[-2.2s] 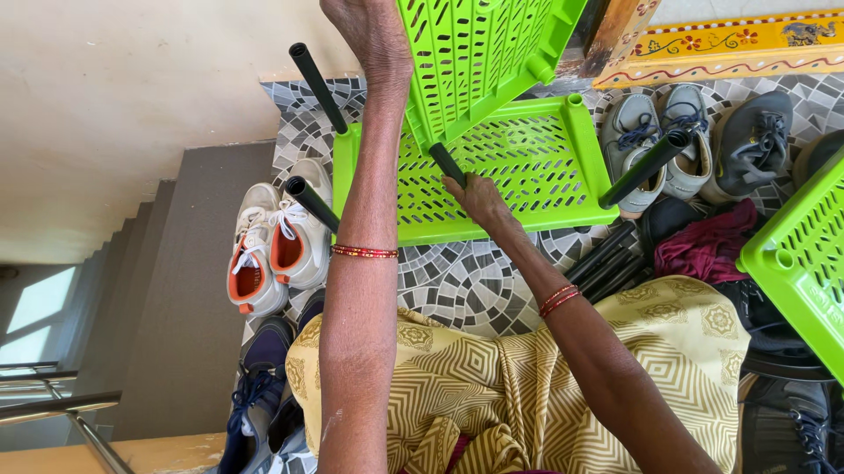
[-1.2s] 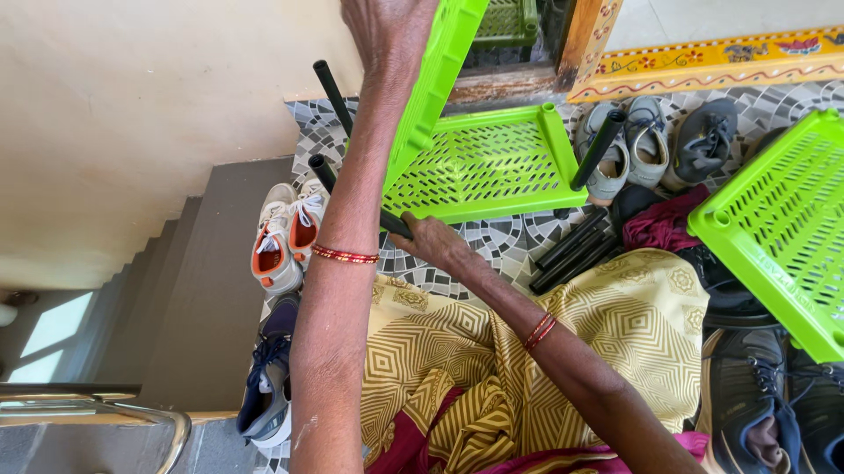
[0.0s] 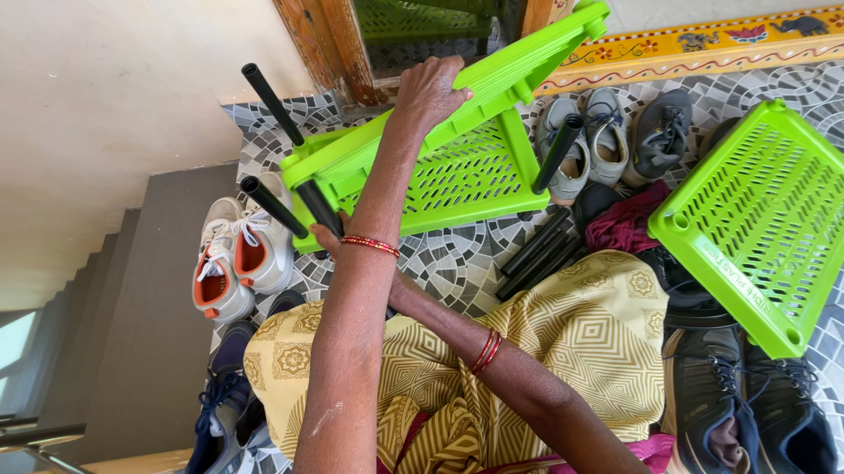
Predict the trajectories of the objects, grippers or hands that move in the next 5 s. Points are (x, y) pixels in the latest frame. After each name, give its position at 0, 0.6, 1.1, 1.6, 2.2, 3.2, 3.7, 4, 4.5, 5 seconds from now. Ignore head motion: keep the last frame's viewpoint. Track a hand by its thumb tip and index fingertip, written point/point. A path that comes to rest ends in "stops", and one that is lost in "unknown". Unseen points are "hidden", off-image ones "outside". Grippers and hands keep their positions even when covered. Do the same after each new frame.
green perforated plastic shelf: (455, 112) (452, 90) (454, 81) (453, 85) (455, 91) (475, 118) (485, 100) (494, 105) stops
black plastic pipe: (335, 232) (357, 209) (350, 197) (348, 199) (351, 203) (353, 219) (365, 211) (365, 215) (355, 207) (355, 208)
left hand: (468, 96)/(459, 74) (289, 111)/(309, 115) (335, 85)/(322, 126) (311, 77)/(307, 127) (345, 81)/(334, 130) (382, 112)/(335, 129) (283, 99)/(339, 121) (302, 105)/(338, 124) (323, 110)/(339, 120) (333, 111)/(339, 114)
right hand: (323, 238)/(339, 222) (325, 185)/(333, 196) (322, 175)/(322, 182) (323, 171)/(314, 186) (334, 182)/(324, 198) (342, 184)/(321, 197) (359, 181)/(331, 202) (351, 189)/(338, 210) (354, 176)/(321, 200) (345, 174)/(340, 209)

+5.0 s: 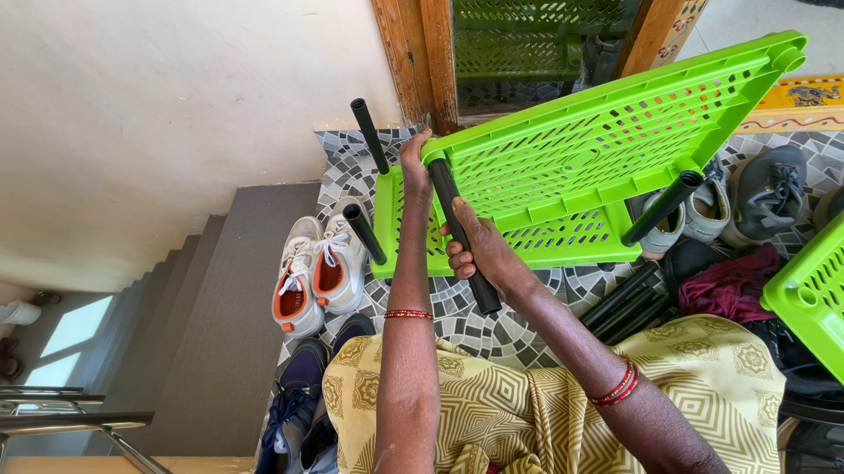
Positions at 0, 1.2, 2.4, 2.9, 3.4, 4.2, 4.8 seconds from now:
left hand: (431, 138)/(436, 141) (434, 138)/(432, 131) (486, 127)/(444, 162) (490, 132)/(444, 161) stops
right hand: (459, 202)/(446, 235) (461, 186)/(431, 203) (450, 196)/(436, 221) (468, 198)/(445, 214) (473, 193)/(438, 208) (464, 196)/(429, 204) (467, 196)/(430, 213)

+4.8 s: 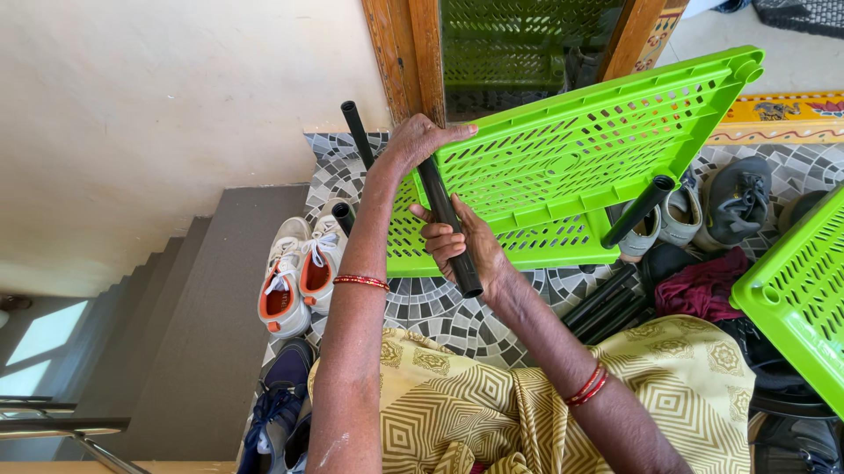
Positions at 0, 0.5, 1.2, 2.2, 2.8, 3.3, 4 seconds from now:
left hand: (471, 134)/(429, 156) (470, 132)/(430, 154) (468, 131)/(430, 153) (424, 117)/(433, 151) (406, 137)/(424, 153) (423, 145)/(417, 140) (428, 147)/(421, 143)
right hand: (452, 193)/(416, 210) (447, 192)/(422, 218) (435, 179)/(423, 204) (459, 178)/(423, 187) (441, 184)/(432, 212) (449, 186)/(422, 192) (451, 183)/(416, 194)

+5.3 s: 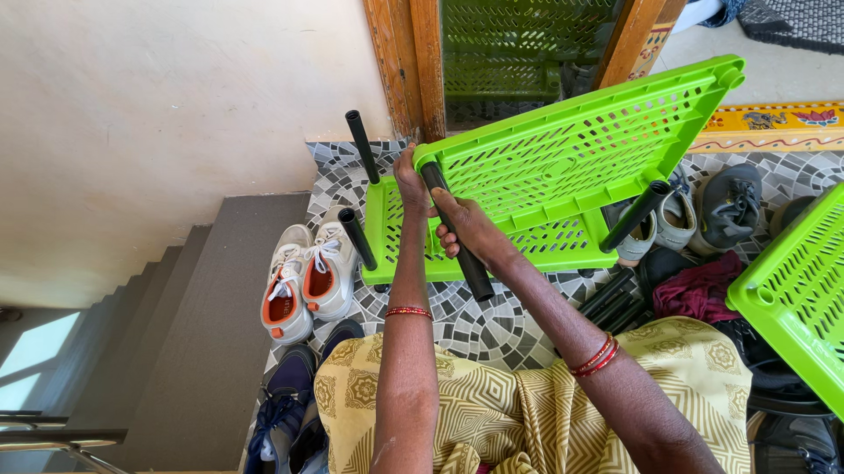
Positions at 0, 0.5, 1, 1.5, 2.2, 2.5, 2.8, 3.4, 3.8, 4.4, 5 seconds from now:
black plastic pipe: (456, 230) (453, 229) (446, 237) (437, 220) (444, 225) (441, 224) (441, 226) (445, 224) (452, 230) (447, 224) (451, 222)
left hand: (428, 154)/(421, 152) (411, 143)/(421, 145) (456, 177)/(410, 165) (451, 204)/(417, 189) (421, 179)/(421, 188) (465, 188)/(441, 198) (440, 177)/(444, 189) (466, 190)/(454, 201) (448, 192)/(451, 196) (444, 175)/(408, 156) (417, 128)/(430, 134)
right hand: (440, 192)/(429, 218) (456, 198)/(427, 208) (479, 133)/(491, 125) (452, 145)/(472, 125) (456, 145)/(468, 123) (457, 144)/(471, 124) stops

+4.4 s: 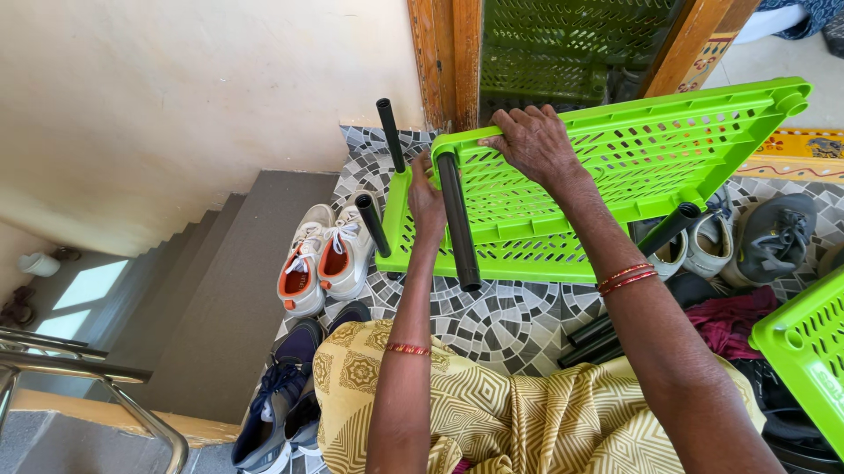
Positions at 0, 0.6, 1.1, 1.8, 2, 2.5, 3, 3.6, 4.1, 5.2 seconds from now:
green perforated plastic shelf: (611, 166) (611, 167) (607, 157) (613, 158) (612, 160) (617, 159) (612, 164) (596, 156) (599, 165) (605, 167)
left hand: (460, 172)/(427, 149) (436, 121)/(452, 129) (450, 96)/(474, 132) (460, 98)/(479, 131) (486, 127)/(475, 136) (489, 138)/(481, 140) (475, 137)/(472, 140) (463, 177)/(449, 157) (471, 171)/(464, 158) (466, 174)/(460, 152)
right hand: (481, 140)/(503, 124) (479, 142)/(500, 123) (483, 195)/(456, 200) (448, 197)/(441, 219) (467, 186)/(437, 203) (446, 192)/(442, 214) (468, 179)/(432, 195) (451, 217)/(470, 210) (474, 191)/(437, 190) (455, 176)/(437, 197)

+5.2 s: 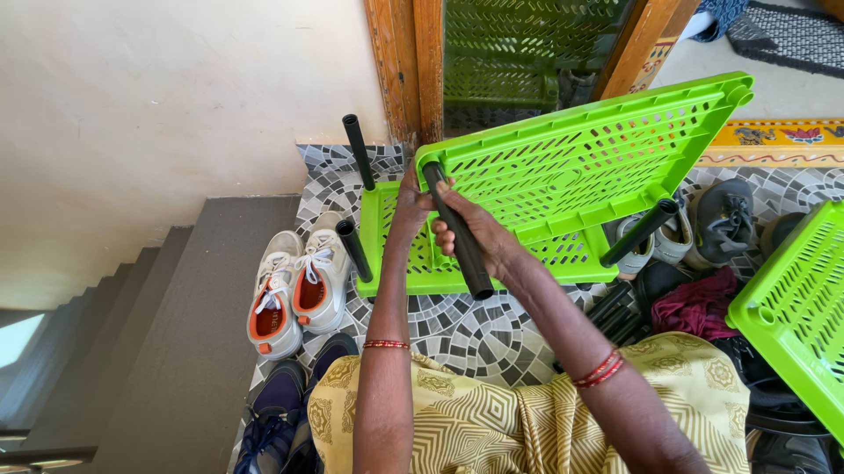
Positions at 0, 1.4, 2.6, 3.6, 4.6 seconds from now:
green perforated plastic shelf: (580, 162) (592, 169) (595, 184) stops
black plastic pipe: (456, 230) (447, 233) (441, 243) (440, 242) (448, 243)
left hand: (445, 179)/(437, 158) (448, 118)/(434, 146) (445, 134)/(437, 154) (414, 106)/(439, 150) (431, 137)/(436, 146)
right hand: (447, 183)/(427, 206) (454, 195)/(421, 201) (445, 201)/(421, 217) (435, 202)/(425, 227) (450, 199)/(430, 221)

